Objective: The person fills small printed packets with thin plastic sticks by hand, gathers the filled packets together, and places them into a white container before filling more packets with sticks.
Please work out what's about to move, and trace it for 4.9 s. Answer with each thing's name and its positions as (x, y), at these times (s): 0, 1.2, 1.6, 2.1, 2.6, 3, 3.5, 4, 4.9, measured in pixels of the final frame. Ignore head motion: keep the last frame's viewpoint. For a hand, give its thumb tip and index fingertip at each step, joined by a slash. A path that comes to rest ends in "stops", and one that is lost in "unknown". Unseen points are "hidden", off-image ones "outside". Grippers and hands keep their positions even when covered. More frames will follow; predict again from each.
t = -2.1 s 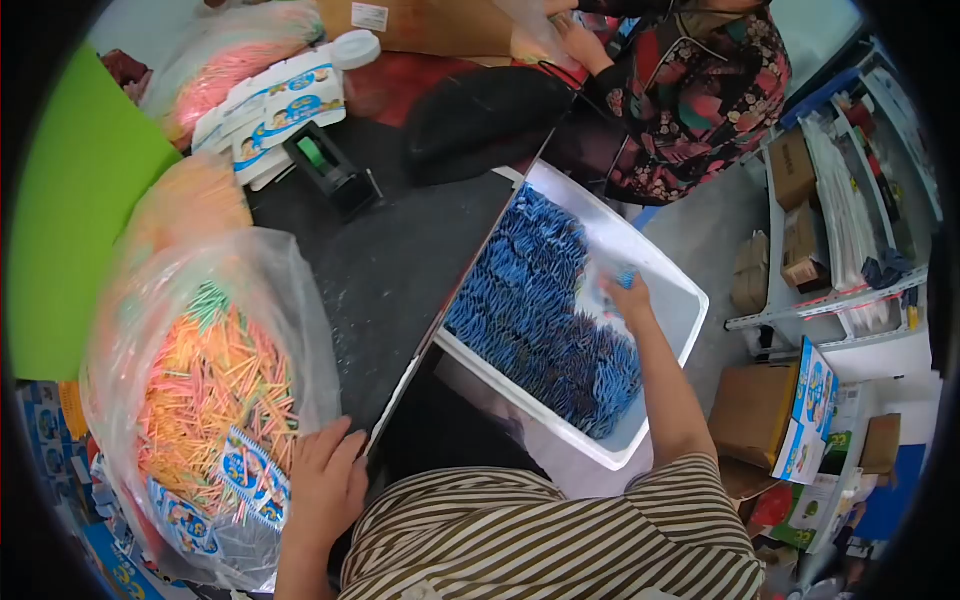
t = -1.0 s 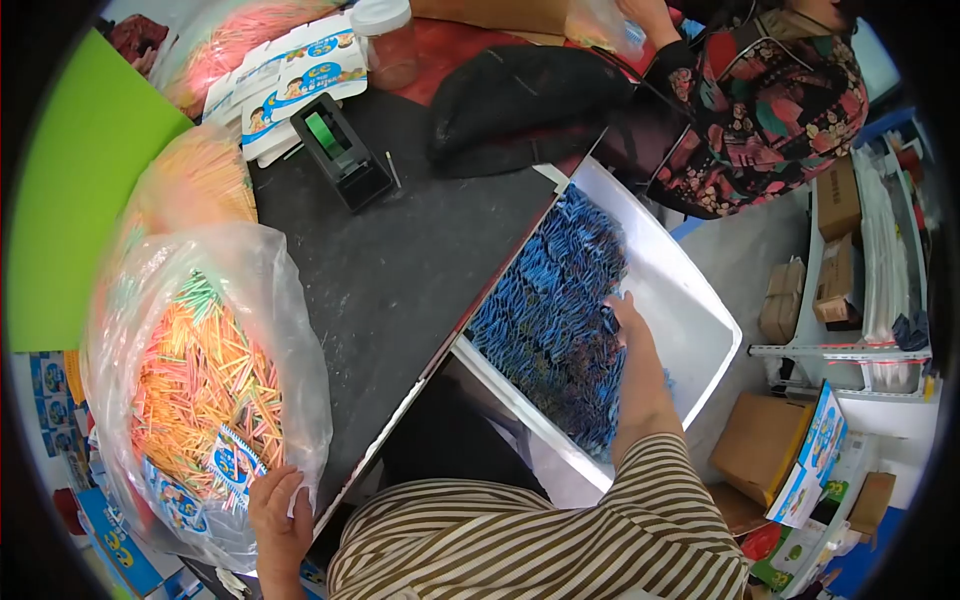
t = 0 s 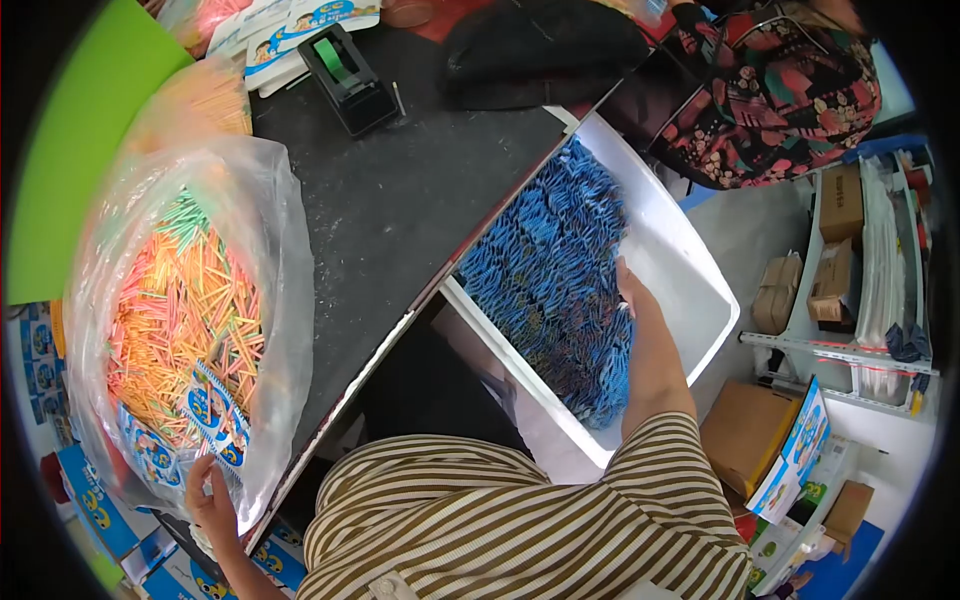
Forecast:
bundle of blue printed packets: (150, 450) (149, 450) (151, 455) (159, 479) (181, 505) (176, 503) (183, 508) (199, 502) (226, 477)
left hand: (213, 470)/(207, 459) (174, 466)/(153, 470) (172, 465)/(143, 461) (198, 481)/(144, 478) (204, 510)/(180, 495) (192, 517)/(178, 499) (215, 523)/(172, 510) (231, 504)/(183, 493) (230, 488)/(202, 477)
right hand: (623, 254)/(621, 266) (151, 428)/(142, 413) (143, 438)/(137, 425) (151, 471)/(151, 467) (169, 492)/(160, 470) (188, 492)/(165, 479) (170, 490)/(176, 477) (167, 457)/(192, 480) (218, 482)/(203, 432)

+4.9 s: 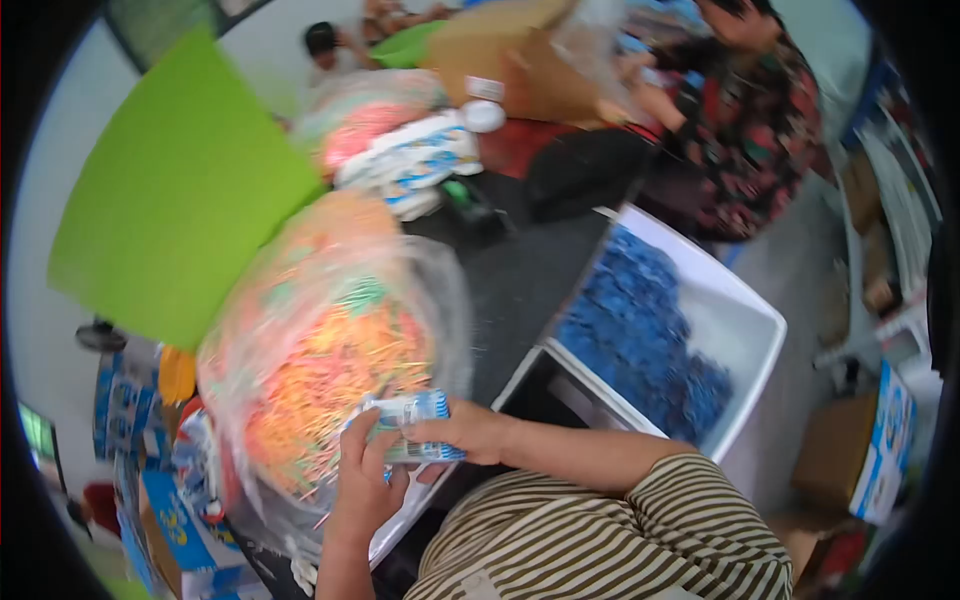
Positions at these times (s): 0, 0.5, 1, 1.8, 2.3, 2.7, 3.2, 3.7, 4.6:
bundle of blue printed packets: (415, 427) (722, 327) (686, 340) hidden hidden hidden hidden hidden hidden
left hand: (398, 462)/(390, 433) (540, 382)/(551, 356) (536, 380)/(543, 358) (537, 376)/(545, 356) (412, 437)/(408, 427) (344, 546)/(332, 540) (360, 491)/(336, 473) (379, 510)/(348, 491) (410, 532)/(391, 527)
right hand: (407, 431)/(391, 412) (720, 325)/(731, 312) (678, 336)/(700, 322) (694, 303)/(698, 309) (567, 380)/(559, 375) (403, 475)/(398, 471) (402, 485)/(403, 479) (399, 487)/(396, 480) (400, 495)/(400, 488)

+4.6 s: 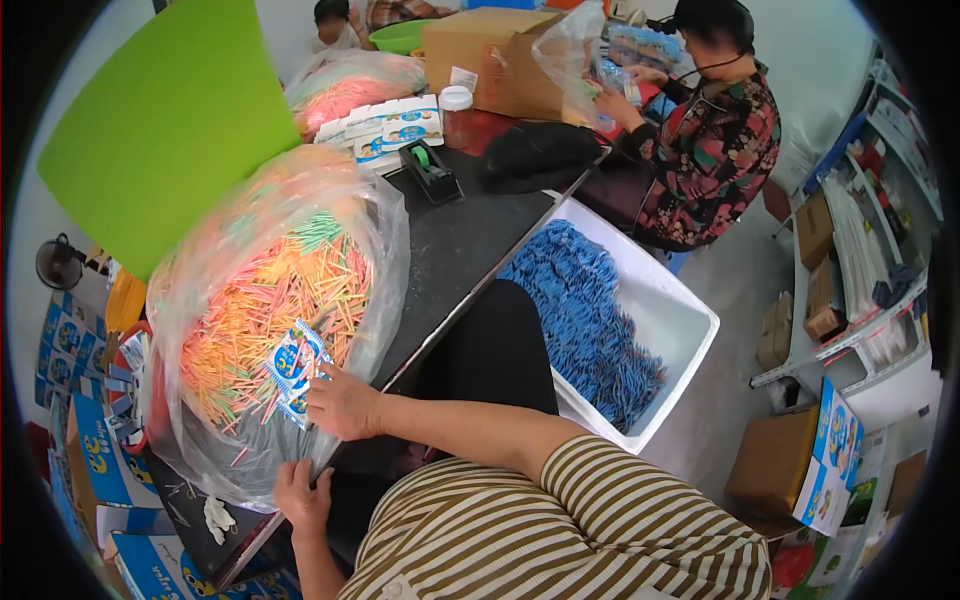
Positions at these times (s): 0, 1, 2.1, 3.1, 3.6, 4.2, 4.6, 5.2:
stack of empty printed packets: (298, 371) (298, 371) (302, 387) (300, 395) (283, 389) stops
bunch of orange and pink sticks: hidden hidden hidden hidden hidden (293, 301) (267, 297) (238, 336)
left hand: (328, 472)/(310, 462) (325, 472)/(310, 463) (305, 405)/(277, 378) (304, 419)/(280, 391) (260, 398)/(244, 370) (293, 407)/(270, 382) (258, 346)/(241, 332) (220, 330)/(232, 325)
right hand: (323, 423)/(323, 416) (321, 417)/(321, 409) (315, 347)/(294, 318) (292, 340)/(278, 321) (297, 322)/(279, 297) (303, 319)/(296, 311) (284, 296)/(275, 287) (262, 286)/(255, 273)

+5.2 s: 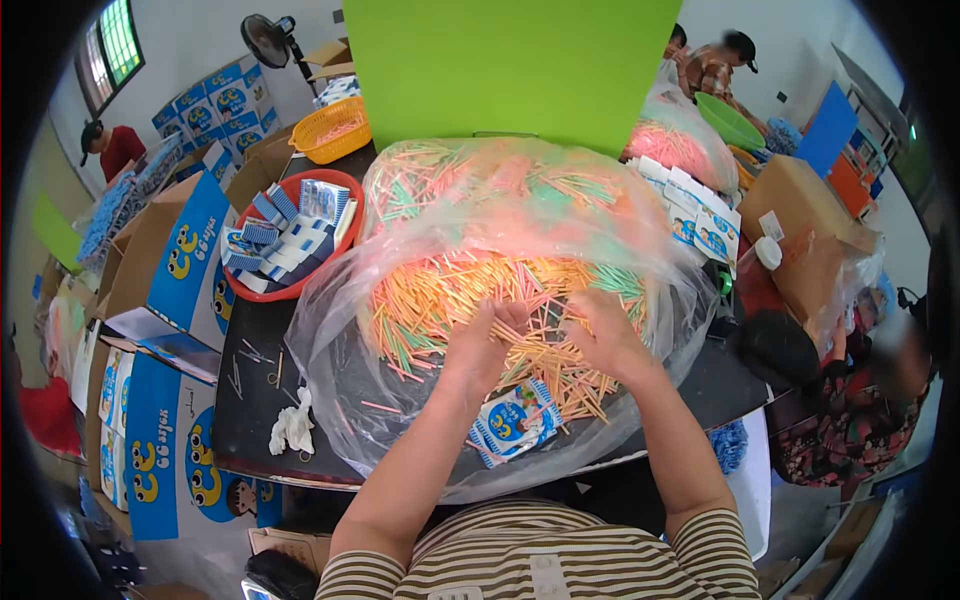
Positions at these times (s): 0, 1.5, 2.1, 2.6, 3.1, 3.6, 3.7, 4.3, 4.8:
small blue printed packet: hidden hidden (537, 428) (537, 418) (529, 415) (522, 427) (518, 436) (512, 449) (507, 456)
bunch of orange and pink sticks: (502, 325) (512, 356) (539, 417) (536, 417) (534, 416) (531, 416) (531, 421) (525, 423) (524, 437)
left hand: (483, 300)/(505, 310) (519, 343)/(534, 345) (554, 445)/(565, 429) (522, 414)/(515, 390) (530, 390)/(515, 391) (522, 423)/(517, 420) (515, 425)/(518, 421) (515, 442)/(519, 439) (511, 444)/(516, 441)
right hand: (576, 311)/(577, 292) (528, 389)/(540, 387) (549, 447)/(553, 401) (596, 425)/(593, 427) (565, 398)/(561, 389) (564, 426)/(552, 419) (571, 431)/(556, 426) (560, 434)/(544, 430) (556, 443)/(543, 439)

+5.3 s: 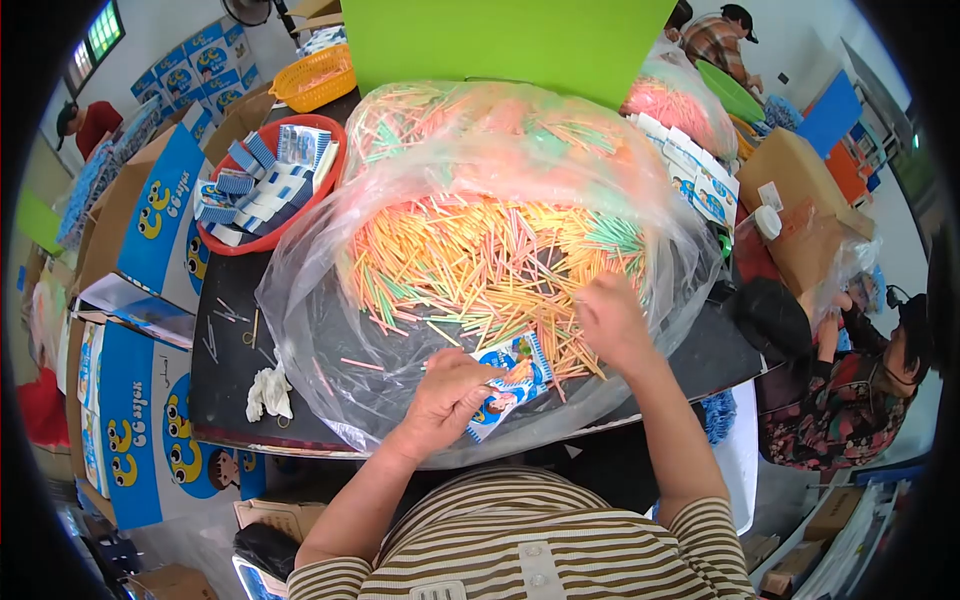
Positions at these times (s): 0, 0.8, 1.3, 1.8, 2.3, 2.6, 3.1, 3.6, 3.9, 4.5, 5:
stack of empty printed packets: (518, 369) (518, 369) (518, 369) (518, 369) (518, 369) (530, 381) (522, 386) (508, 394) stops
small blue printed packet: (497, 397) (493, 398) (484, 389) (465, 391) (351, 324) stops
small blue printed packet: hidden hidden hidden hidden (504, 371) (532, 379) (523, 385) (509, 390) stops
bunch of orange and pink sticks: hidden hidden hidden hidden hidden hidden hidden hidden (507, 270) (497, 265) (475, 285)
left hand: (490, 394)/(502, 379) (487, 404)/(500, 380) (459, 386)/(471, 369) (452, 389)/(454, 362) (358, 346)/(315, 312) (509, 418)/(521, 379) (503, 424)/(515, 385) (495, 380)/(501, 347) (488, 386)/(490, 352) (531, 283)/(537, 285) (456, 260)/(482, 267)
right hand: (579, 304)/(583, 298) (513, 384)/(505, 371) (518, 357)/(504, 353) (477, 393)/(472, 374) (573, 291)/(570, 276) (510, 292)/(511, 266) (527, 323)/(528, 303) (537, 281)/(539, 266) (485, 292)/(489, 256) (499, 299)/(493, 293) (516, 309)/(523, 291)

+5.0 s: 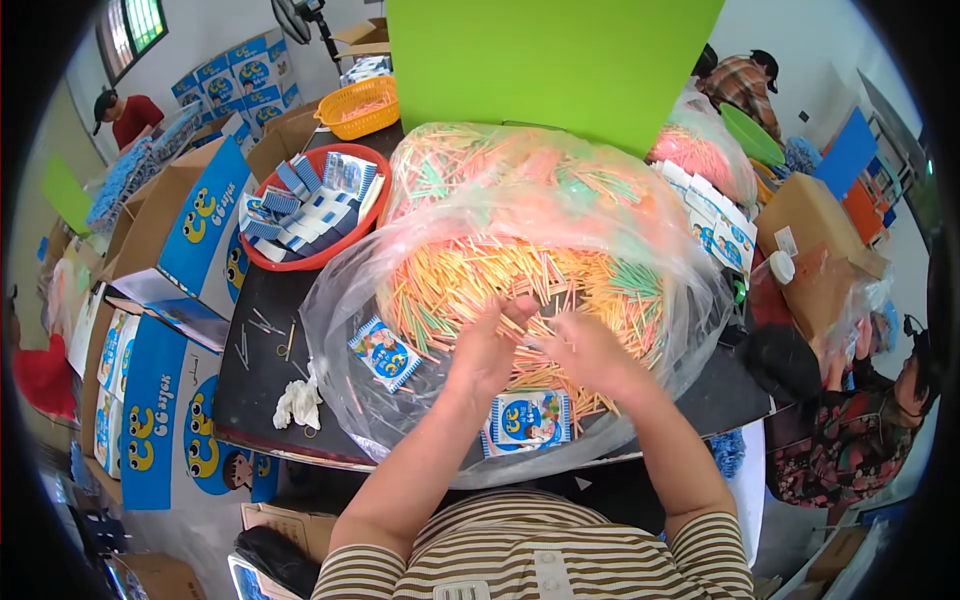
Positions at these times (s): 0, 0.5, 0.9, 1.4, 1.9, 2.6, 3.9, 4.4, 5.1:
small blue printed packet: (530, 418) (530, 418) (530, 418) (542, 412) (540, 412) (539, 407) (403, 363) (395, 358) (395, 358)
bunch of orange and pink sticks: (507, 321) (521, 338) (539, 355) hidden hidden hidden hidden hidden hidden
bunch of green sticks: (633, 279) (633, 279) (633, 279) (633, 279) (633, 279) (633, 279) (633, 279) (634, 271) (573, 321)
left hand: (491, 297)/(514, 305) (540, 344)/(549, 347) (562, 380)/(569, 348) (538, 396)/(532, 390) (530, 394)/(528, 389) (534, 388)/(532, 384) (431, 375)/(415, 353) (514, 418)/(519, 390) (596, 337)/(602, 334)
right hand: (543, 345)/(550, 329) (553, 332)/(555, 309) (548, 370)/(555, 372) (615, 396)/(609, 388) (580, 399)/(577, 390) (581, 400)/(578, 392) (482, 386)/(475, 370) (641, 280)/(649, 262) (577, 364)/(564, 360)

